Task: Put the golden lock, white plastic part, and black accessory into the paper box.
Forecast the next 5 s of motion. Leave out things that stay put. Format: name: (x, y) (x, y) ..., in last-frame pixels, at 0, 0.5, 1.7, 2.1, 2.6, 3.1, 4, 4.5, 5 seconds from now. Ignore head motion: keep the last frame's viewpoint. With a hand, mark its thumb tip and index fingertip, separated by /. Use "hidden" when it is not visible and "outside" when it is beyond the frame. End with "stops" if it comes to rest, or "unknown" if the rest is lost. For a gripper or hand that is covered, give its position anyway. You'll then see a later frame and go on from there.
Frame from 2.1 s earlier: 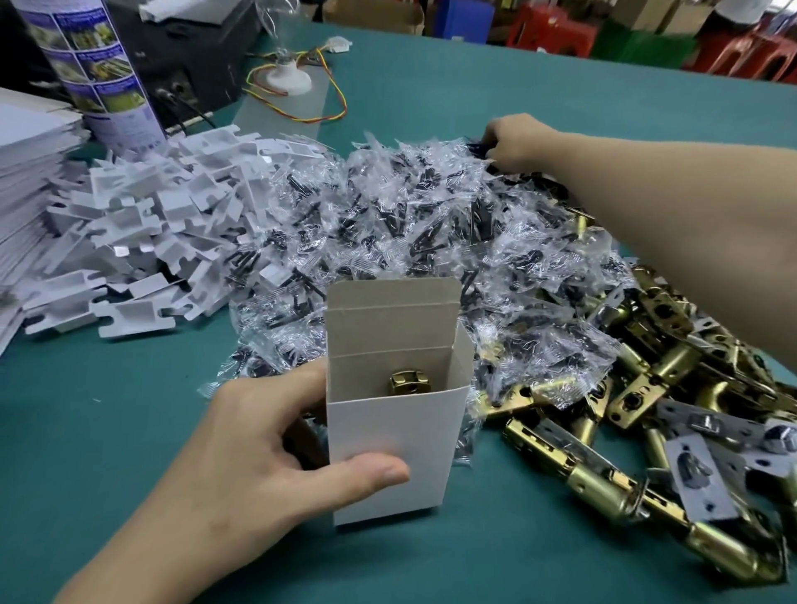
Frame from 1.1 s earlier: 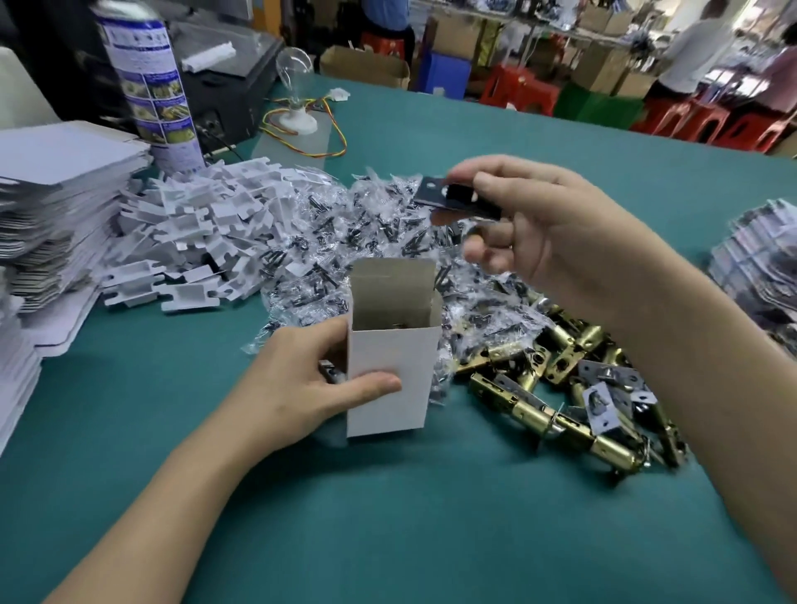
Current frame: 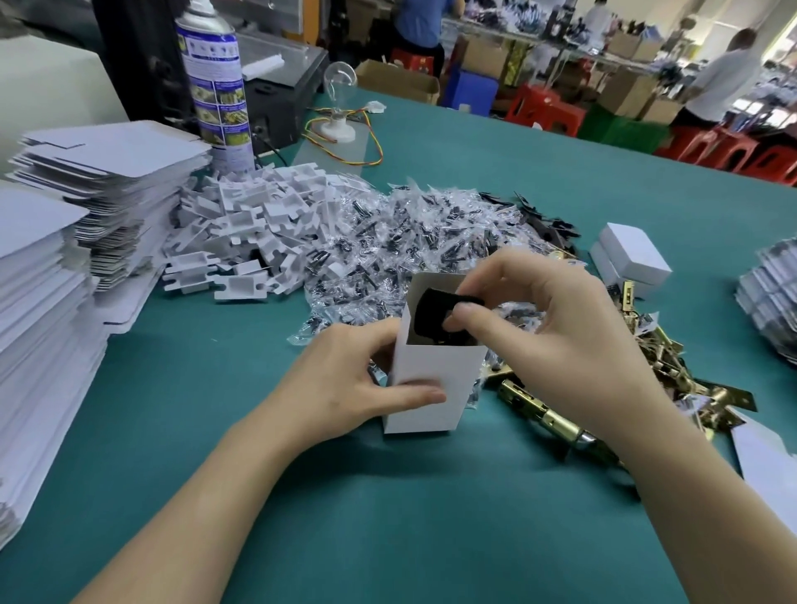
black metal strike plate: (445, 316) (419, 331) hidden hidden hidden hidden hidden hidden hidden
small clear bag of screws: hidden hidden hidden (526, 268) (532, 228) (441, 316) (444, 333) (445, 335) (434, 339)
left hand: (439, 392)/(438, 345) (437, 391)/(437, 342) (438, 394)/(421, 355) (444, 401)/(448, 356) (447, 404)/(451, 361) (446, 398)/(443, 361) (447, 397)/(445, 352) (446, 400)/(443, 354) (446, 396)/(438, 359)
right hand: (458, 310)/(460, 308) (440, 329)/(432, 326) (411, 352)/(401, 339) (508, 277)/(516, 258) (553, 221)/(545, 219) (451, 301)/(451, 294) (436, 321)/(420, 321) (449, 308)/(435, 309) (465, 339)/(438, 329)

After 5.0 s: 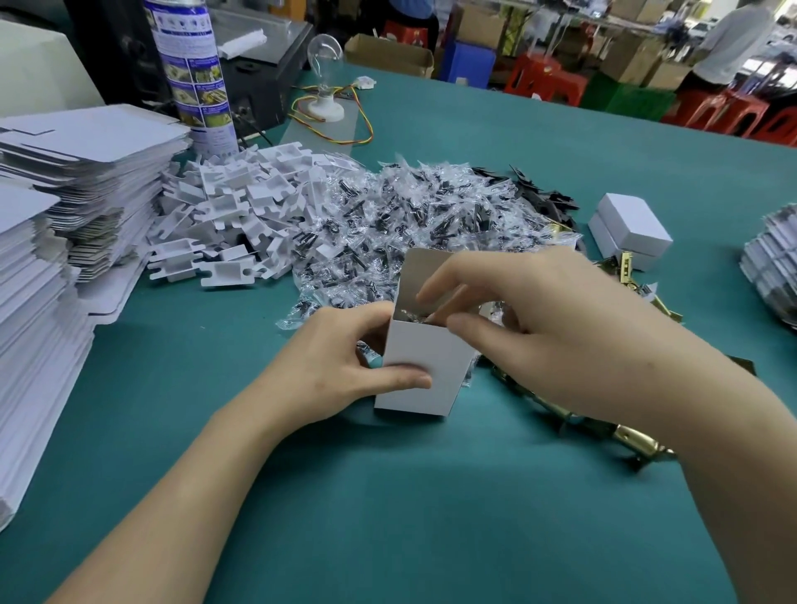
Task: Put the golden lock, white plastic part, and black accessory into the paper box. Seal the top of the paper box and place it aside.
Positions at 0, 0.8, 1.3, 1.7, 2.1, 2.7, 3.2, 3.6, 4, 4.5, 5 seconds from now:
left hand: (433, 374)/(425, 337) (410, 315)/(413, 273) (407, 314)/(419, 300) (405, 298)/(420, 300) (408, 297)/(413, 239) (424, 320)/(427, 311) (422, 313)/(432, 293) (414, 307)/(439, 291) (406, 305)/(429, 299) (417, 332)/(424, 309) (416, 343)/(426, 301)
right hand: (448, 315)/(419, 306) (481, 315)/(484, 288) (476, 316)/(454, 322) (476, 298)/(451, 309) (478, 297)/(496, 266) (466, 305)/(456, 310) (471, 308)/(450, 292) (462, 308)/(451, 292) (473, 309)/(451, 294) (469, 324)/(450, 310) (438, 356)/(448, 310)

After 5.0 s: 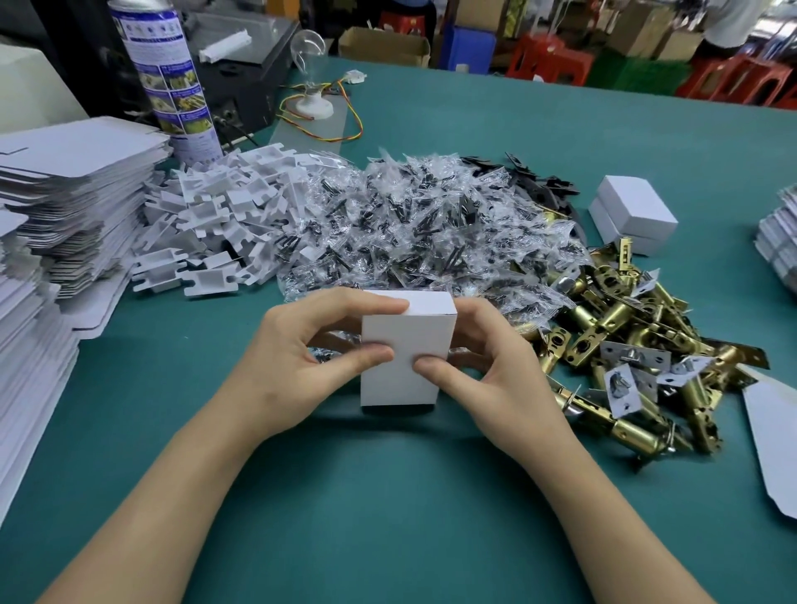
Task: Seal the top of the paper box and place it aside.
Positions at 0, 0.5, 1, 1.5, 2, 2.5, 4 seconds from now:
white paper box with golden lock inside: (406, 349) (408, 363) (409, 360) (403, 337) (621, 144) (643, 187) (651, 186)
left hand: (393, 347)/(401, 303) (388, 375)/(414, 313) (394, 368)/(416, 306) (380, 313)/(382, 286) (342, 269)/(379, 263) (369, 290)/(407, 290) (327, 238)/(334, 246)
right hand: (418, 359)/(429, 310) (418, 383)/(440, 345) (421, 395)/(423, 335) (373, 402)/(432, 310) (599, 169)/(649, 146) (619, 209)/(668, 187) (364, 291)/(372, 260)

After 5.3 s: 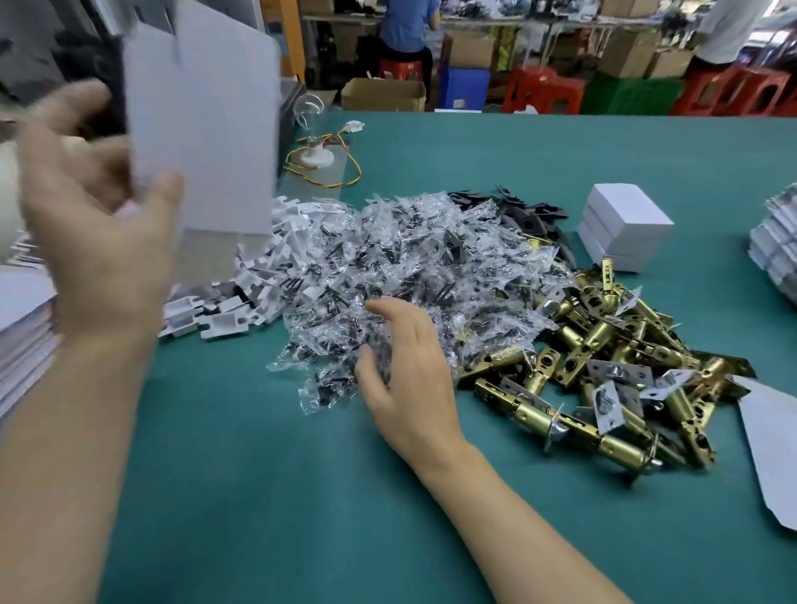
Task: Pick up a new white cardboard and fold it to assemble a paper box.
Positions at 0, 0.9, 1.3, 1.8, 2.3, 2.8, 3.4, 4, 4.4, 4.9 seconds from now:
white cardboard box blank: (203, 137) (403, 358) (400, 363) (393, 367) (385, 372) (386, 377) (384, 378) (376, 393) (357, 399) (374, 376)
left hand: (162, 164)/(125, 134) (386, 367)/(368, 300) (391, 376)/(370, 305) (365, 345)/(364, 313) (378, 342)/(368, 301) (395, 313)/(386, 272) (377, 323)/(372, 289) (368, 304)/(363, 325) (344, 304)/(359, 317) (332, 295)/(358, 305)
right hand: (367, 345)/(371, 304) (439, 288)/(395, 299) (413, 302)/(389, 303) (420, 295)/(375, 306) (412, 293)/(362, 307) (419, 292)/(363, 303) (421, 294)/(360, 307) (412, 297)/(329, 326) (387, 314)/(319, 340) (384, 333)/(325, 365)

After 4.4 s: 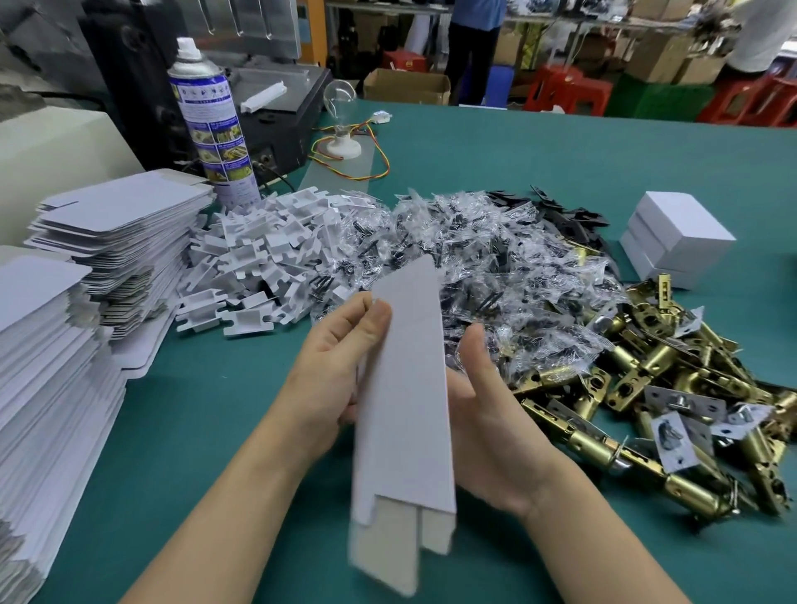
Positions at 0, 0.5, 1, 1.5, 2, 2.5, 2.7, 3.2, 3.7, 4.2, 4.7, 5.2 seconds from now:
white cardboard box blank: (406, 421) (429, 398) (441, 368) (407, 344) (413, 351) (423, 340) (454, 334) (439, 312) (412, 312) (424, 313) (433, 301) (416, 297)
left hand: (392, 312)/(405, 327) (380, 301)/(404, 312) (437, 340)/(446, 330) (411, 330)/(399, 300) (408, 331)/(415, 310) (404, 314)/(395, 277) (442, 371)/(427, 278) (441, 391)/(409, 263) (382, 319)/(387, 288) (403, 337)/(398, 288) (442, 416)/(409, 270) (423, 361)/(397, 288)
right hand: (451, 330)/(359, 349) (454, 354)/(368, 379) (453, 333)/(424, 321) (426, 336)/(418, 318) (421, 345)/(440, 333) (453, 323)/(432, 321) (488, 313)/(446, 314) (469, 313)/(448, 284) (467, 341)/(451, 277) (461, 353)/(448, 300) (462, 344)/(461, 298) (445, 355)/(436, 305)

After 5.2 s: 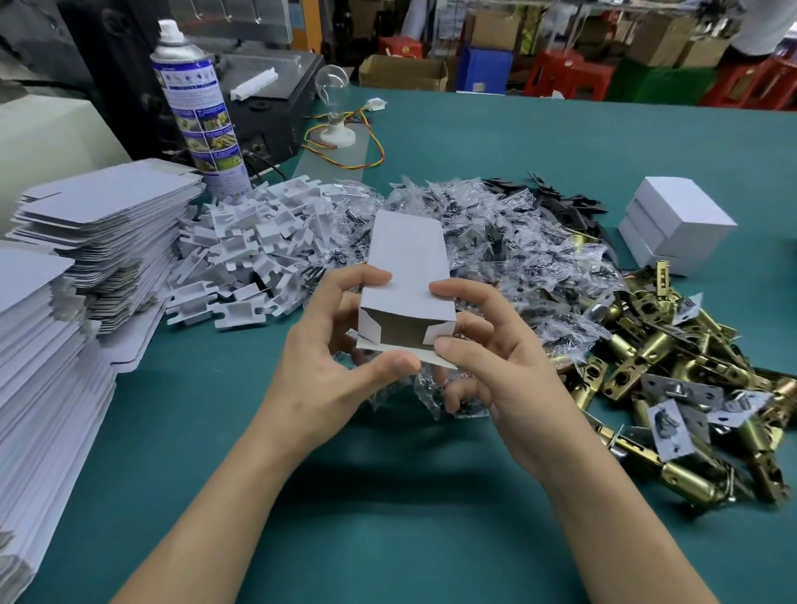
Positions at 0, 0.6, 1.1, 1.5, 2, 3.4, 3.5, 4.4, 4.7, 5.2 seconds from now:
white cardboard box blank: (406, 286) (409, 281) (410, 291) (420, 285) (431, 283) (428, 276) (427, 277) stops
left hand: (413, 352)/(386, 277) (364, 297)/(385, 264) (379, 324)/(387, 289) (404, 334)/(402, 285) (405, 323)/(391, 280) (402, 320)/(409, 280) (401, 316)/(406, 279) (391, 317)/(405, 297) (393, 320)/(396, 307) (394, 321)/(399, 304)
right hand: (436, 346)/(428, 295) (424, 338)/(432, 287) (417, 355)/(437, 284) (434, 332)/(449, 292) (429, 332)/(452, 300) (424, 333)/(440, 286) (424, 333)/(441, 284) (419, 336)/(437, 281) (430, 326)/(437, 281) (428, 323)/(437, 278)

